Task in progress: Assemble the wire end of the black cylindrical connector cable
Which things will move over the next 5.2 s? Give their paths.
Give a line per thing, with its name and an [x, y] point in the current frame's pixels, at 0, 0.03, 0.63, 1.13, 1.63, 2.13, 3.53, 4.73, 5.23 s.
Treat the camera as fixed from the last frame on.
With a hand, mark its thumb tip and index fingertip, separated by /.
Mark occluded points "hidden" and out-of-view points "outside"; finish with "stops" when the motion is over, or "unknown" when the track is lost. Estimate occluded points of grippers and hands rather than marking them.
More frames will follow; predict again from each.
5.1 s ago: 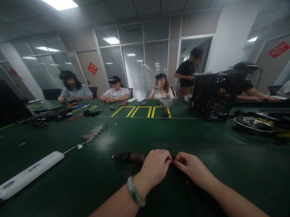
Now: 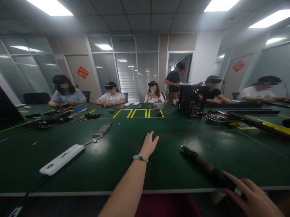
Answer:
black cylindrical connector with attached cable: [205, 168] [205, 168] [171, 157] [168, 156] [160, 149] [146, 141] [148, 139] stops
left hand: [157, 137]/[153, 132] [156, 136]/[152, 131] [182, 171]/[184, 153] [181, 170]/[181, 156] [168, 154]/[169, 144] [157, 142]/[157, 135] [166, 139]/[165, 137] stops

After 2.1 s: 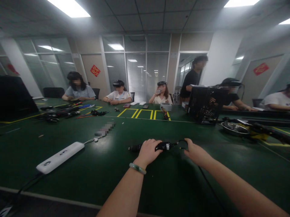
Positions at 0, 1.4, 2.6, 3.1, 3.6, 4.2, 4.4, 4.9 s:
left hand: [162, 150]/[162, 142] [172, 147]/[172, 145] stops
right hand: [185, 150]/[184, 140] [175, 143]/[174, 147] [175, 144]/[175, 146] [176, 145]/[176, 147] [177, 148]/[177, 150] stops

